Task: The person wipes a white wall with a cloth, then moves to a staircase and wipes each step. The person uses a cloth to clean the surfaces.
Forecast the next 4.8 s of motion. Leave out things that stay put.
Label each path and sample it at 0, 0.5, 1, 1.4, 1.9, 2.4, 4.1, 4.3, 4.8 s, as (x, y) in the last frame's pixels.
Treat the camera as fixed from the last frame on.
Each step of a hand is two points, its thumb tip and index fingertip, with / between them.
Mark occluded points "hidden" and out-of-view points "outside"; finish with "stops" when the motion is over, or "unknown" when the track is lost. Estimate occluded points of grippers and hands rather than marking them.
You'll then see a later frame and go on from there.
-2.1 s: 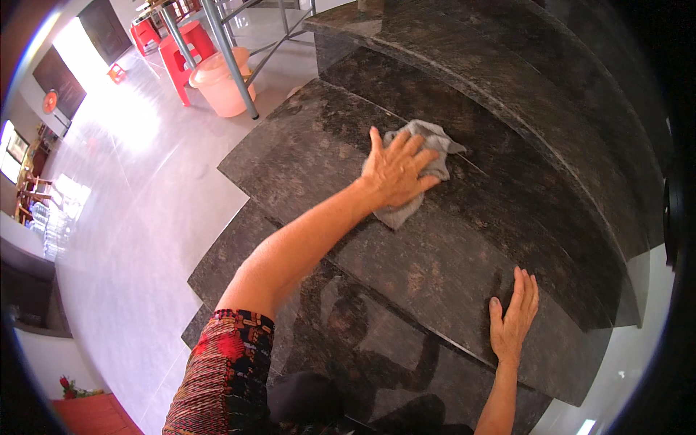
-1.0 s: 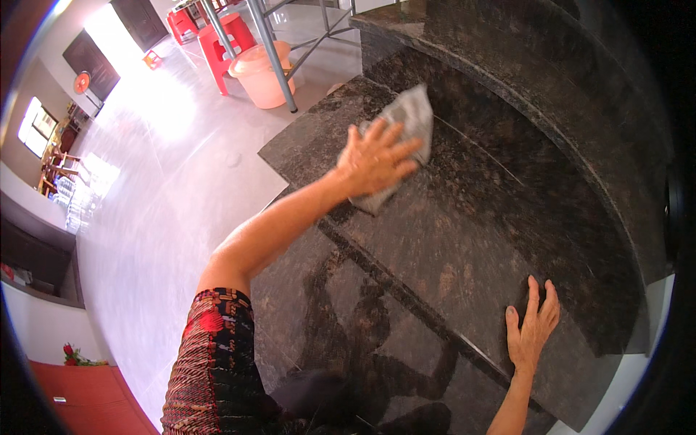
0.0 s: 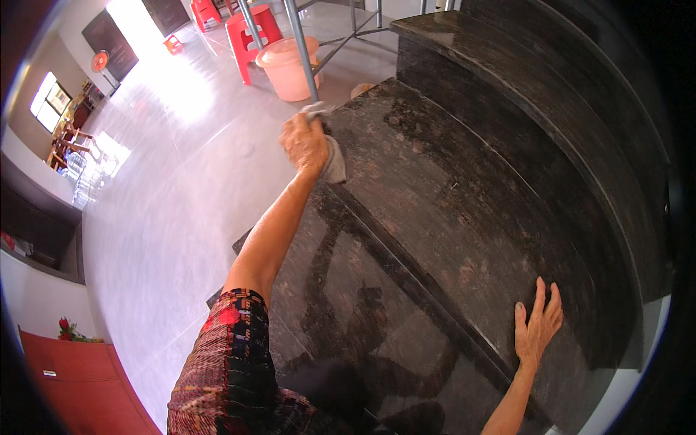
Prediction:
grey cleaning cloth: (324, 144) (380, 222) (373, 225) (327, 195) (402, 281) (344, 231) (446, 126) (463, 144) (547, 307)
left hand: (318, 121)/(307, 116) (374, 194)/(342, 198) (364, 201)/(346, 194) (330, 186)/(316, 178) (420, 317)/(413, 285) (351, 252)/(347, 235) (463, 140)/(455, 118) (483, 167)/(478, 140) (534, 349)/(555, 313)
right hand: (522, 307)/(541, 281) (519, 298)/(541, 276) (523, 301)/(541, 279) (524, 305)/(542, 280) (526, 300)/(542, 278) (527, 302)/(544, 280) (512, 309)/(537, 284) (513, 307)/(538, 284) (569, 322)/(582, 313)

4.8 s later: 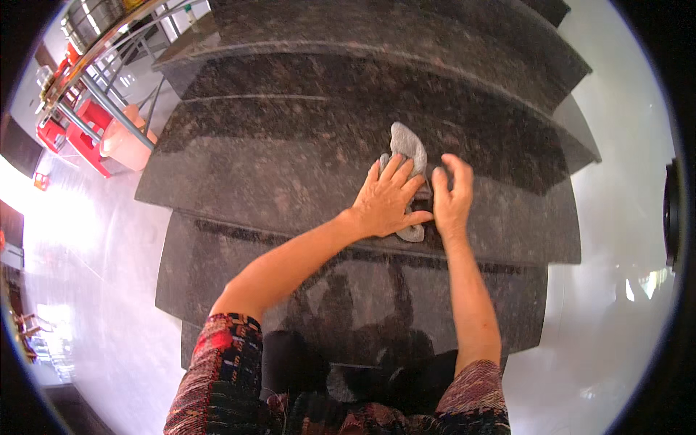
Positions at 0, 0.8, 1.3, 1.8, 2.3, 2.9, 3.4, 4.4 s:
grey cleaning cloth: (407, 176) (414, 187) (411, 184) (184, 176) (365, 29) (419, 28) (376, 14) (499, 74)
left hand: (426, 218)/(422, 176) (428, 228)/(420, 189) (416, 229)/(417, 193) (204, 166)/(188, 158) (363, 26)/(345, 7) (337, 38)/(314, 28) (336, 50)/(318, 30) (333, 47)/(313, 31)
right hand: (443, 173)/(452, 156) (467, 219)/(472, 190) (461, 227)/(468, 193) (470, 228)/(475, 198) (462, 94)/(472, 58) (397, 32)/(406, 23) (358, 24)/(365, 9) (479, 72)/(491, 63)

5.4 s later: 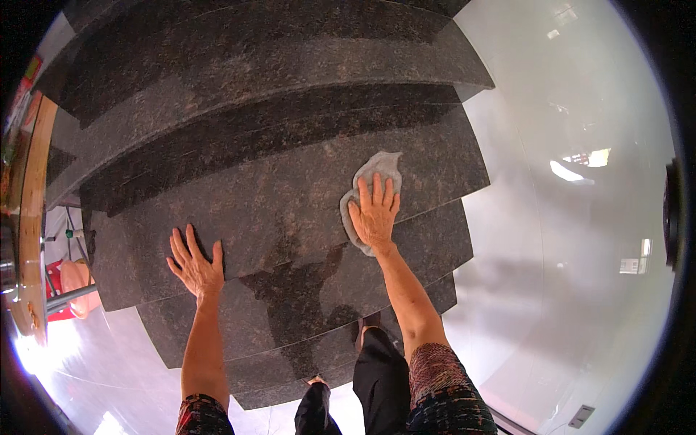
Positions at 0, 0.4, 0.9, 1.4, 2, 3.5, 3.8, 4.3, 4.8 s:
grey cleaning cloth: (372, 196) (400, 157) (441, 133) (430, 153) (469, 167) (376, 128) (296, 146) (209, 239) (328, 203)
left hand: (214, 244)/(188, 226) (208, 255)/(183, 233) (207, 254)/(178, 238) (205, 254)/(179, 236) unknown
right hand: (354, 202)/(362, 180) (383, 161)/(389, 141) (428, 120)/(437, 108) (415, 152)/(424, 134) (464, 158)/(472, 147) (360, 117)/(377, 104) (274, 140)/(291, 116) (213, 268)/(193, 248) (341, 234)/(330, 222)

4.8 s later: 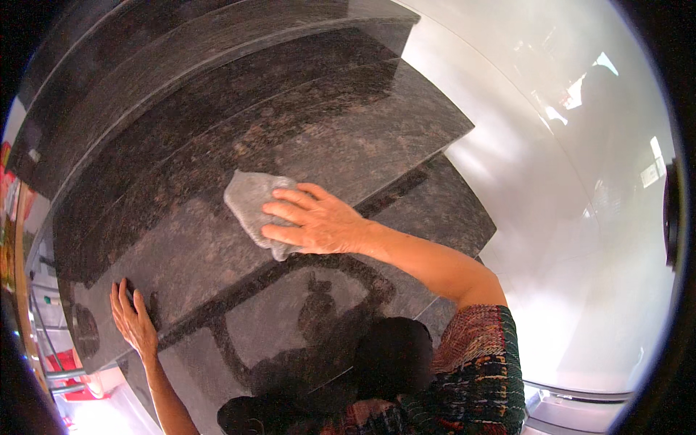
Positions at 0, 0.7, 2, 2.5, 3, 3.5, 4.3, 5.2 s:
grey cleaning cloth: (261, 211) (451, 115) (216, 179) (121, 230) (72, 283) (101, 269) (73, 273) (92, 341)
left hand: (134, 295)/(121, 282) (132, 300)/(118, 288) (238, 186)/(215, 160) (127, 230)/(114, 214) (76, 275)/(66, 273) (119, 268)/(95, 256) (79, 263)/(66, 268) (99, 336)/(85, 328)
right hand: (297, 249)/(268, 233) (460, 142)/(450, 114) (280, 194)/(267, 165) (290, 192)/(283, 165) (293, 188)/(292, 159) (289, 185)/(284, 157) (297, 178)/(294, 151) (292, 180)/(285, 155)

